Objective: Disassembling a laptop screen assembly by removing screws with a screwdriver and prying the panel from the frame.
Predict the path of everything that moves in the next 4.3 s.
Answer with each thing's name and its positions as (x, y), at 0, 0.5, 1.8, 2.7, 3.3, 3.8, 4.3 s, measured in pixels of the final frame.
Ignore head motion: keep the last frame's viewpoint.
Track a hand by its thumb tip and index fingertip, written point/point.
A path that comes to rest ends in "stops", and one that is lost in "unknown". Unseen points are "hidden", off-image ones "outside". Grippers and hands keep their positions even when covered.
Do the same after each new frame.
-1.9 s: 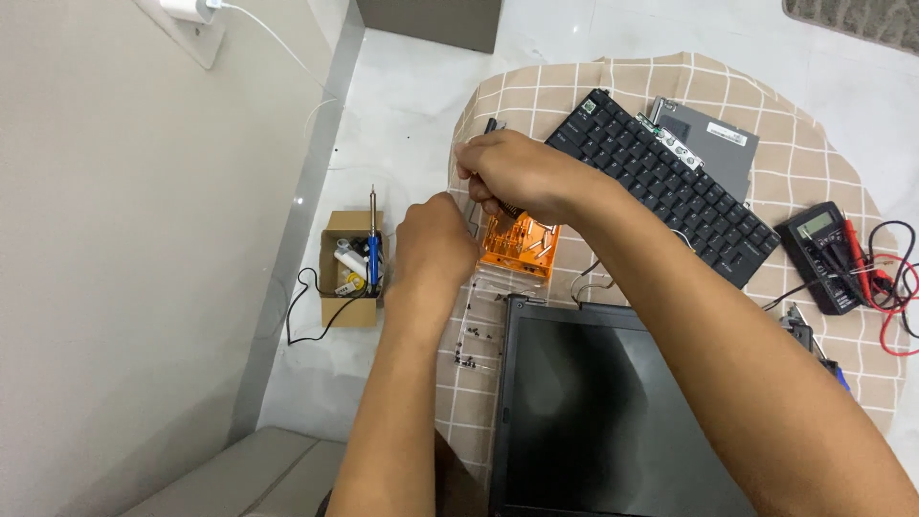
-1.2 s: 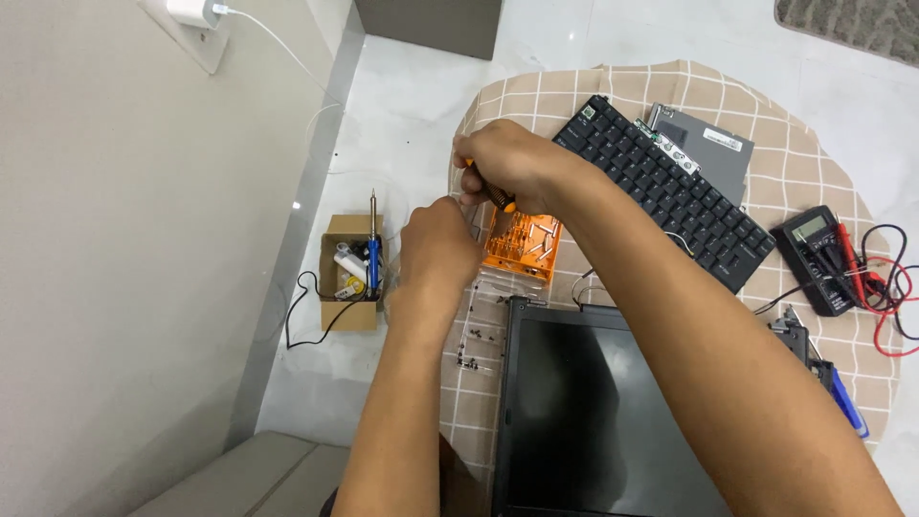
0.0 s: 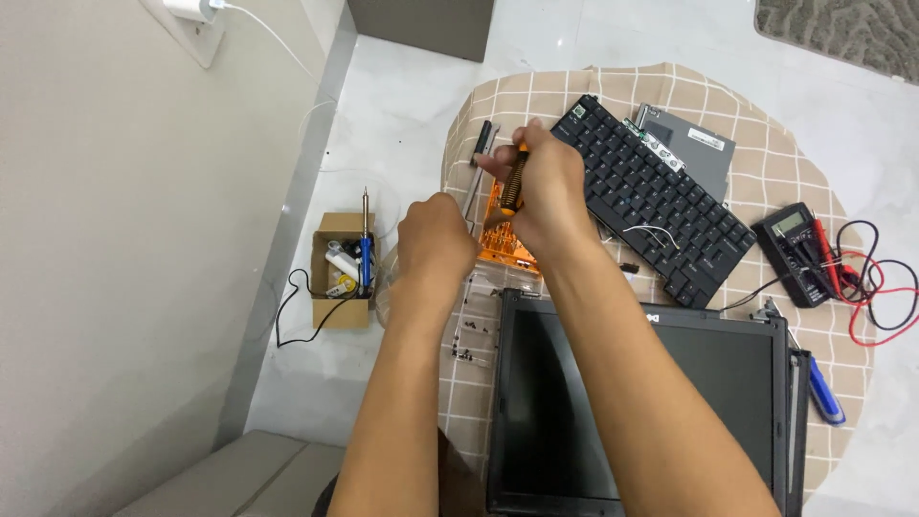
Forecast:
orange and black screwdriver: (514, 181) (548, 211) (486, 186) (482, 178) (501, 175) (511, 191) (519, 216)
left hand: (451, 243)/(448, 232) (459, 243)/(453, 231) (458, 245)/(452, 236) (457, 243)/(453, 237) (457, 235)/(453, 234) (453, 238)/(456, 231) (464, 239)/(476, 238)
right hand: (542, 123)/(518, 137) (578, 156)/(550, 169) (447, 156)/(448, 183) (456, 137)/(447, 162) (474, 133)/(468, 162) (473, 143)/(474, 179) (483, 168)/(478, 202)

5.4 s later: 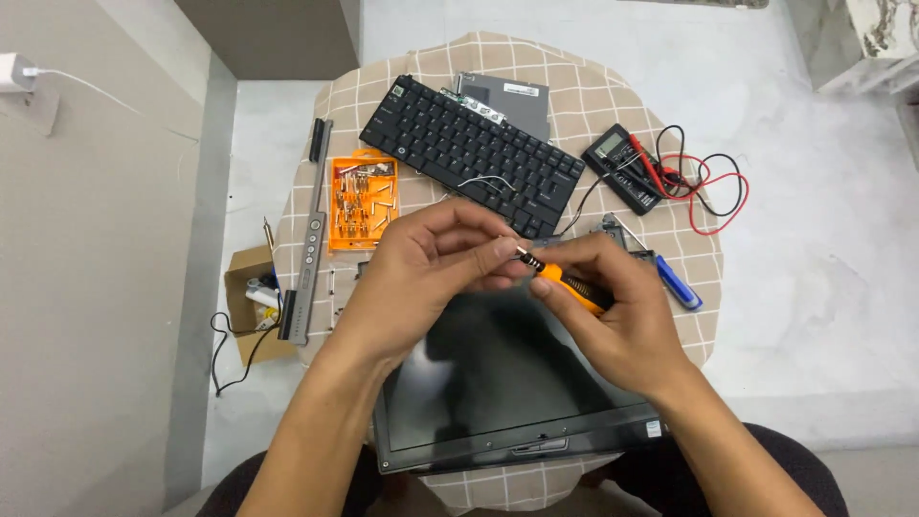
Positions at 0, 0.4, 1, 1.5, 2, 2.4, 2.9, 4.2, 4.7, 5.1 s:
orange and black screwdriver: (569, 284) (588, 287) (735, 385) (697, 388) (669, 378) hidden hidden (691, 388) hidden hidden
small silver screwdriver bit: (520, 250) (533, 262) (662, 371) hidden hidden hidden hidden hidden hidden hidden
left hand: (503, 253)/(507, 236) (524, 271)/(528, 257) (615, 353)/(614, 328) (602, 389)/(610, 349) stops
right hand: (536, 289)/(537, 264) (552, 293)/(553, 265) (688, 381)/(717, 373) (673, 393)/(685, 391) (654, 385)/(669, 377) (645, 368)/(654, 379) (671, 390)/(673, 384) (670, 378)/(678, 389) (660, 368)/(669, 374) (659, 389)/(664, 386)

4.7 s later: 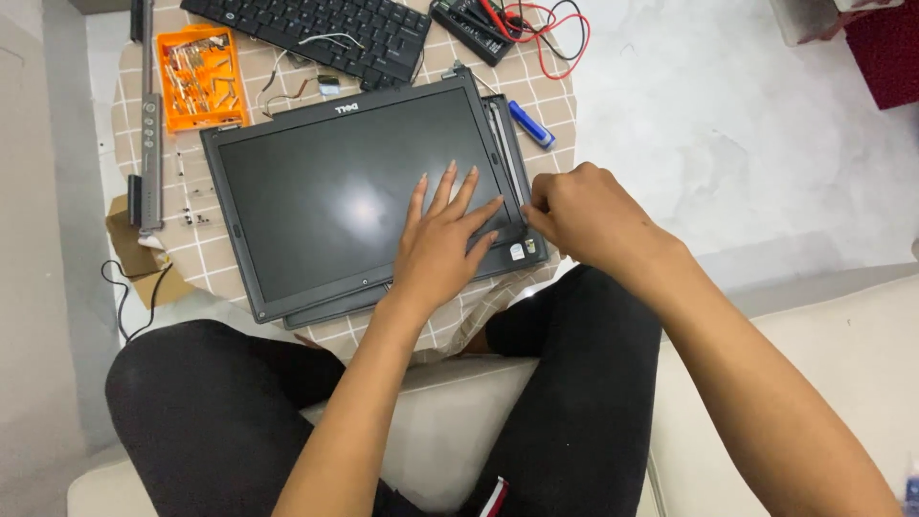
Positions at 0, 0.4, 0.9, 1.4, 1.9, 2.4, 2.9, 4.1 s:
left hand: (495, 235)/(499, 201) (494, 236)/(498, 202) (495, 235)/(499, 201) (493, 236)/(498, 202) (494, 236)/(498, 202) (494, 236)/(499, 203) (494, 238)/(499, 204) (482, 238)/(480, 192)
right hand: (535, 209)/(547, 215) (534, 225)/(541, 223) (534, 206)/(546, 215) (527, 213)/(541, 222) (529, 203)/(546, 217) (532, 222)/(545, 222) (530, 212)/(540, 217) (507, 218)/(523, 182)

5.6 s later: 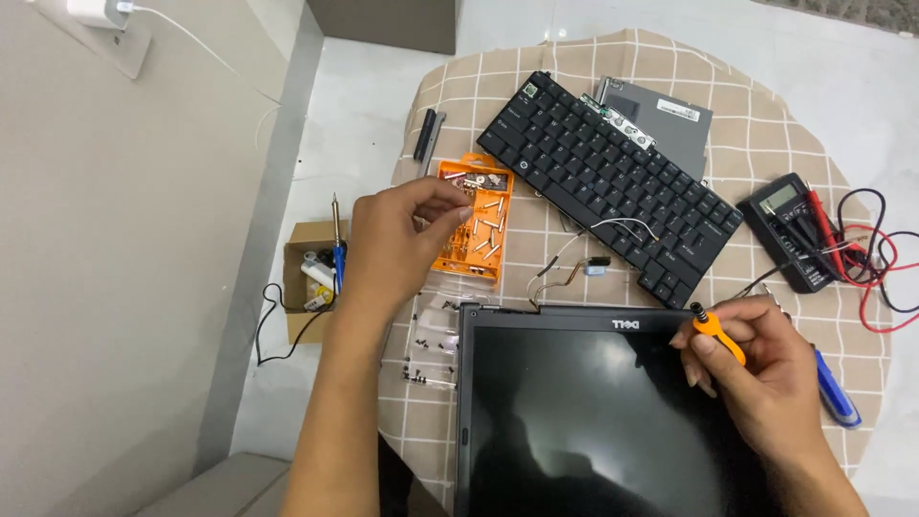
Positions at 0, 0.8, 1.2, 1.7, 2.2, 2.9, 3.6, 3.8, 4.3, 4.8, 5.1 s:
orange and black screwdriver: (718, 336) (679, 343) (676, 344) (672, 345) stops
small silver screwdriver bit: hidden hidden hidden hidden hidden hidden hidden hidden (530, 181) (556, 212) (571, 232)
left hand: (462, 218)/(465, 207) (468, 226)/(465, 225) (481, 240)/(473, 238) (476, 243)/(476, 241) (568, 280)/(571, 265) (471, 234)/(471, 233) (471, 236)/(479, 225) (474, 227)/(475, 226) (525, 193)/(543, 172) (548, 218)/(559, 202) (562, 237)/(563, 219)
right hand: (700, 342)/(712, 318) (662, 355)/(660, 329) (658, 355)/(659, 330) (654, 359)/(656, 330) stops

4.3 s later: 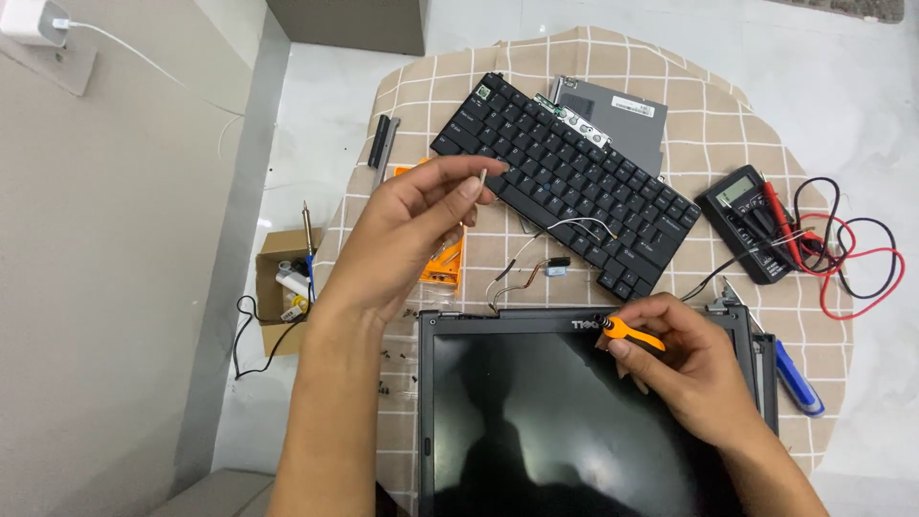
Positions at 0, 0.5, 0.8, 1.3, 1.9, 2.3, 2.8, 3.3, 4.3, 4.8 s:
orange and black screwdriver: (632, 335) (636, 336) (636, 335) (636, 334) (663, 307) (669, 318) (792, 467) (837, 513) (838, 510) outside
small silver screwdriver bit: (482, 178) (502, 208) (518, 227) (529, 247) (608, 283) (613, 297) (707, 435) (763, 507) (761, 505) hidden
left hand: (477, 190)/(496, 169) (494, 214)/(505, 198) (508, 232)/(510, 215) (524, 255)/(519, 233) (594, 293)/(609, 282) (609, 310)/(617, 295) (714, 456)/(732, 431) (706, 496)/(728, 475) stops
right hand: (617, 353)/(617, 324) (620, 352)/(619, 325) (618, 353)/(618, 324) (619, 352)/(619, 322) (639, 317)/(634, 286) (638, 329)/(636, 304) (764, 464)/(780, 445) (810, 499)/(813, 500) (805, 496)/(815, 496) (772, 506)/(810, 515)

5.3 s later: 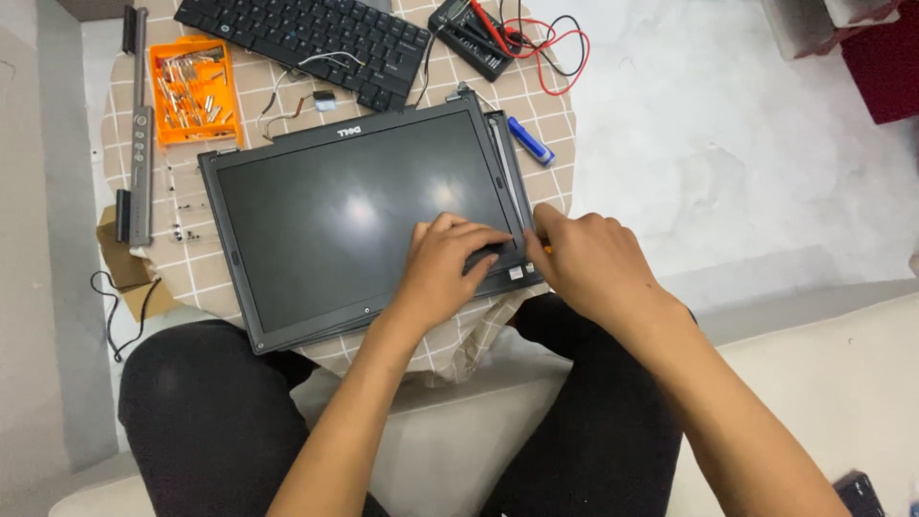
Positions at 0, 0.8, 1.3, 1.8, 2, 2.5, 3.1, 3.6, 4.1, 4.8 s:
orange and black screwdriver: (547, 247) (550, 248) (552, 249) (528, 266) (493, 207) (436, 192) (259, 113) (252, 115) (232, 115) (232, 115)
Dell laptop screen panel: (360, 224) (360, 224) (360, 224) (360, 224) (360, 224) (360, 224) (360, 224) (360, 224) (360, 224) (381, 246)
left hand: (494, 259)/(509, 241) (495, 260)/(510, 242) (494, 262)/(510, 244) (459, 264)/(464, 261) (300, 169)/(306, 169) (191, 101)/(196, 91) (160, 113)/(160, 98) (164, 119)/(168, 99) (194, 146)/(189, 124) (264, 276)/(228, 257)
right hand: (532, 238)/(550, 245) (550, 257)/(550, 255) (558, 256)/(563, 250) (512, 267)/(505, 252) (494, 204)/(485, 191) (429, 204)/(420, 181) (248, 118)/(265, 87) (249, 99)/(264, 70) (294, 124)/(295, 106) (507, 230)/(524, 201)

